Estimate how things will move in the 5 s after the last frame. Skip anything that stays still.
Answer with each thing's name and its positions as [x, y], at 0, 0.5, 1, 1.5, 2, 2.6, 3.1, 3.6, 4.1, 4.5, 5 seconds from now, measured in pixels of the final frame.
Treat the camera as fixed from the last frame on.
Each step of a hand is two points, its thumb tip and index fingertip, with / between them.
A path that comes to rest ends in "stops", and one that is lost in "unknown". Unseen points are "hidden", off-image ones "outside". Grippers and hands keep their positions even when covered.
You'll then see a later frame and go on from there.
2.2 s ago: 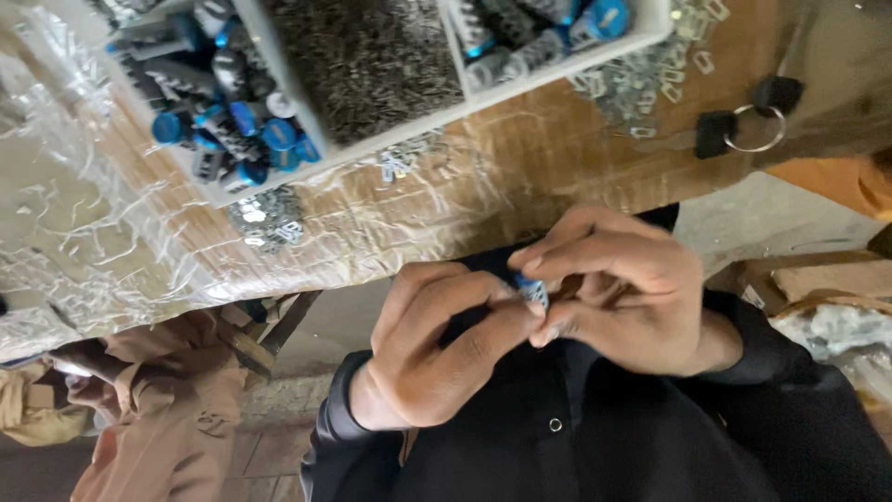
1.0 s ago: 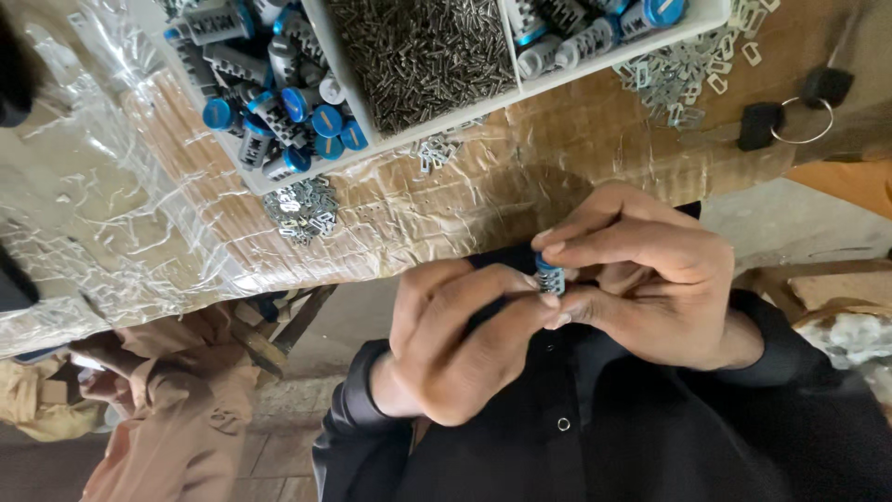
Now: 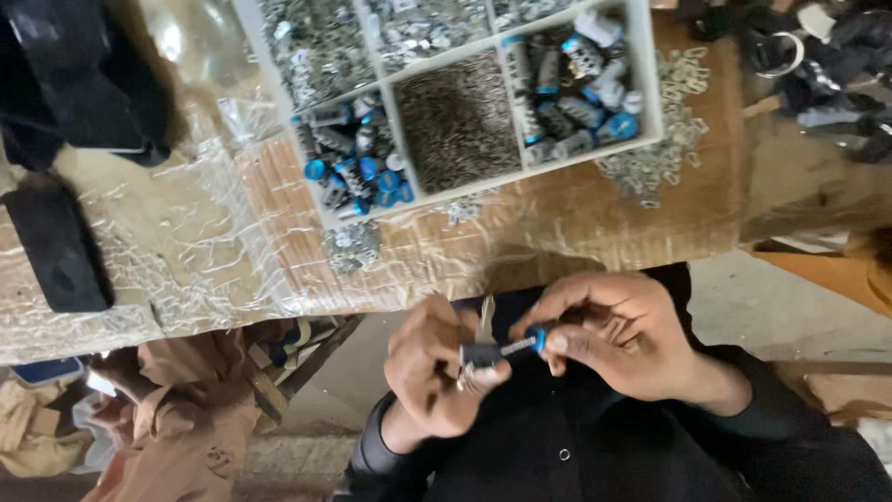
blue-capped lock cylinder: hidden hidden hidden [504, 102] [520, 110] [511, 133] [513, 131] [514, 138] [513, 139] [527, 95] [513, 128]
left hand: [499, 362]/[464, 360] [374, 198]/[349, 177] [460, 128]/[450, 106] [469, 130]/[456, 108] [474, 126]/[455, 113] [469, 150]/[446, 128] [467, 146]/[442, 133] [475, 150]/[435, 136] [488, 156]/[456, 150] [481, 120]/[470, 103] [474, 149]/[444, 141]
right hand: [561, 331]/[545, 312] [553, 226]/[565, 168] [551, 57]/[544, 49] [487, 114]/[465, 66] [530, 104]/[523, 63] [516, 151]/[520, 89] [526, 151]/[527, 93] [532, 150]/[531, 103] [537, 138]/[529, 112] [546, 115]/[545, 48] [533, 140]/[537, 92]

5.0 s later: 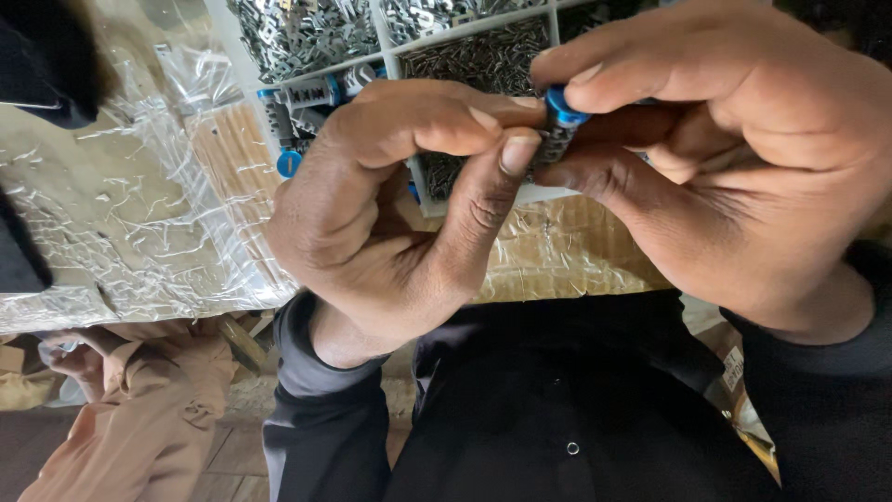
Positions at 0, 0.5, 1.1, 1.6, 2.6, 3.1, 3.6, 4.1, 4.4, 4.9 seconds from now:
blue-capped lock cylinder: [559, 123] [561, 119] [551, 126] [551, 135] [552, 152] [555, 149] [553, 144] [565, 99] [552, 133] [578, 83]
left hand: [509, 152]/[471, 141] [504, 156]/[456, 135] [506, 146]/[446, 123] [529, 144]/[466, 131] [504, 159]/[451, 131] [516, 155]/[464, 131] [501, 132]/[459, 116] [511, 127]/[496, 114] [535, 146]/[509, 129] [511, 94]/[492, 82]
right hand: [582, 139]/[603, 80] [570, 145]/[591, 64] [559, 158]/[575, 94] [552, 176]/[550, 127] [559, 181]/[551, 124] [557, 179]/[549, 117] [552, 166]/[550, 107] [572, 137]/[595, 52] [580, 159]/[579, 98] [560, 120]/[590, 29]

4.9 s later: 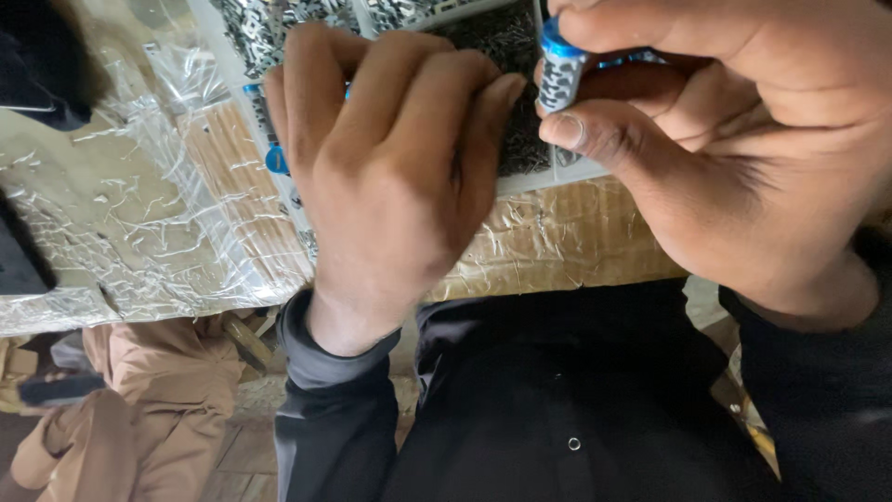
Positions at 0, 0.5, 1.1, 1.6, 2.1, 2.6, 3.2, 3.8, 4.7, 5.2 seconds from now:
blue-capped lock cylinder: [560, 67] [551, 82] [550, 117] [550, 122] [564, 64] [556, 79] [554, 119] [555, 82] [551, 103] [573, 59]
left hand: [496, 83]/[476, 71] [504, 117]/[470, 96] [513, 117]/[464, 92] [496, 134]/[436, 108] [495, 91]/[473, 71] [501, 111]/[473, 96] [528, 146]/[467, 119] [503, 87]/[485, 68] [487, 145]/[438, 125] [506, 101]/[472, 88]
right hand: [545, 107]/[569, 11] [577, 122]/[587, 33] [562, 142]/[594, 69] [557, 151]/[590, 82] [563, 98]/[587, 16] [568, 133]/[606, 80] [555, 157]/[586, 84] [563, 125]/[592, 26] [567, 145]/[596, 67] [575, 104]/[609, 93]

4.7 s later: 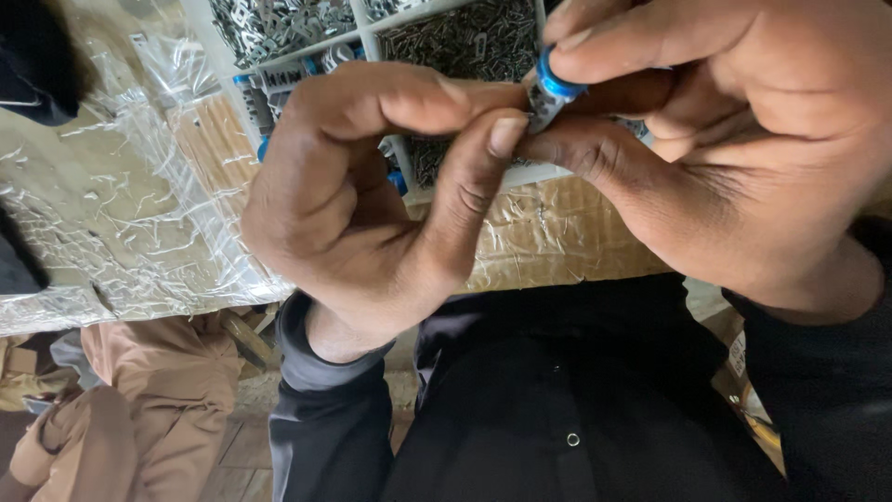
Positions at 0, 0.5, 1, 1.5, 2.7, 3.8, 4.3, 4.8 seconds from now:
blue-capped lock cylinder: [551, 91] [573, 45] [559, 88] [563, 62] [556, 76] [556, 98] [559, 82] [573, 62]
left hand: [485, 134]/[434, 114] [504, 89]/[469, 76] [498, 117]/[463, 102] [491, 98]/[484, 86] [506, 111]/[487, 73] [495, 117]/[455, 109] [504, 84]/[472, 79] [524, 59]/[504, 52]
right hand: [567, 134]/[598, 52] [575, 92]/[611, 80] [563, 126]/[593, 44] [561, 118]/[595, 40] [567, 114]/[582, 48] [558, 126]/[586, 51] [561, 122]/[586, 61] [565, 106]/[585, 48]

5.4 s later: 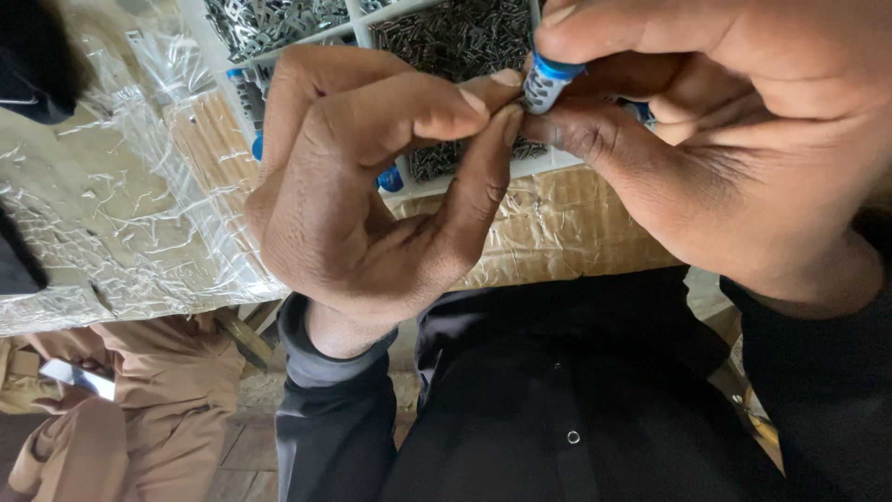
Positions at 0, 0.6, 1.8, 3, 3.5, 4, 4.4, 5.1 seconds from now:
blue-capped lock cylinder: [548, 81] [541, 92] [648, 293] [829, 184] [729, 335] [639, 328] [628, 334] [618, 333]
left hand: [495, 121]/[452, 113] [526, 107]/[488, 126] outside [597, 238]/[636, 197] [534, 286]/[546, 259] [537, 283]/[544, 281] [500, 293]/[503, 293] [573, 342]/[581, 338]
right hand: [557, 115]/[567, 30] [557, 115]/[559, 51] [639, 316]/[664, 286] [783, 207]/[883, 157] [707, 354]/[753, 311] [632, 359]/[650, 309] [622, 364]/[635, 310] [619, 362]/[627, 314]

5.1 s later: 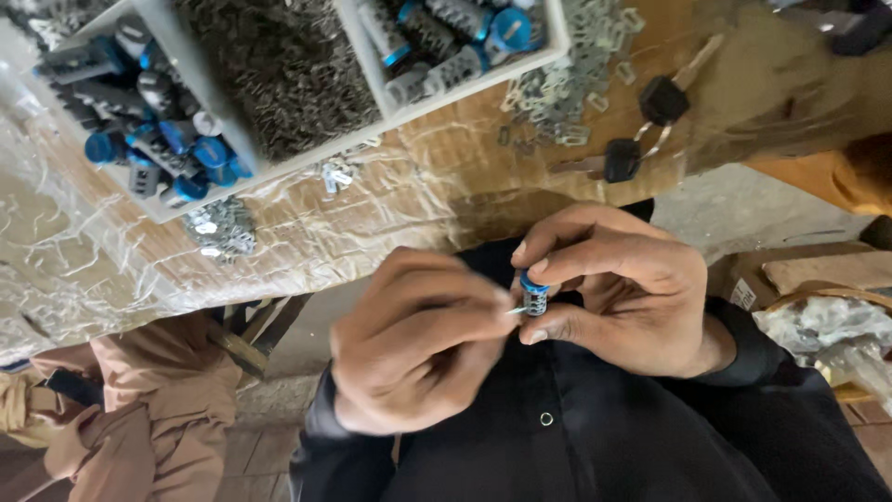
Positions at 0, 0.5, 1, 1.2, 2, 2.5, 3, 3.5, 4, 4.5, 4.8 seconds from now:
blue-capped lock cylinder: [534, 294] [499, 315] [585, 291] [598, 311] [621, 278] [617, 314] [588, 309] [504, 283] [437, 304] [528, 303] [520, 323]
left hand: [490, 309]/[488, 304] [491, 328]/[477, 321] [536, 277]/[506, 248] [506, 236]/[494, 208] [460, 270]/[460, 250] [531, 232]/[510, 169] [505, 251]/[507, 228] [473, 316]/[466, 304] [434, 334]/[423, 323] [431, 219]/[375, 159] [459, 252]/[434, 219]
right hand: [540, 324]/[537, 273] [513, 339]/[499, 305] [580, 324]/[577, 271] [594, 340]/[596, 282] [611, 315]/[629, 248] [613, 342]/[628, 282] [585, 336]/[588, 283] [515, 314]/[509, 264] [469, 344]/[448, 300] [531, 332]/[526, 273] [529, 342]/[516, 291]

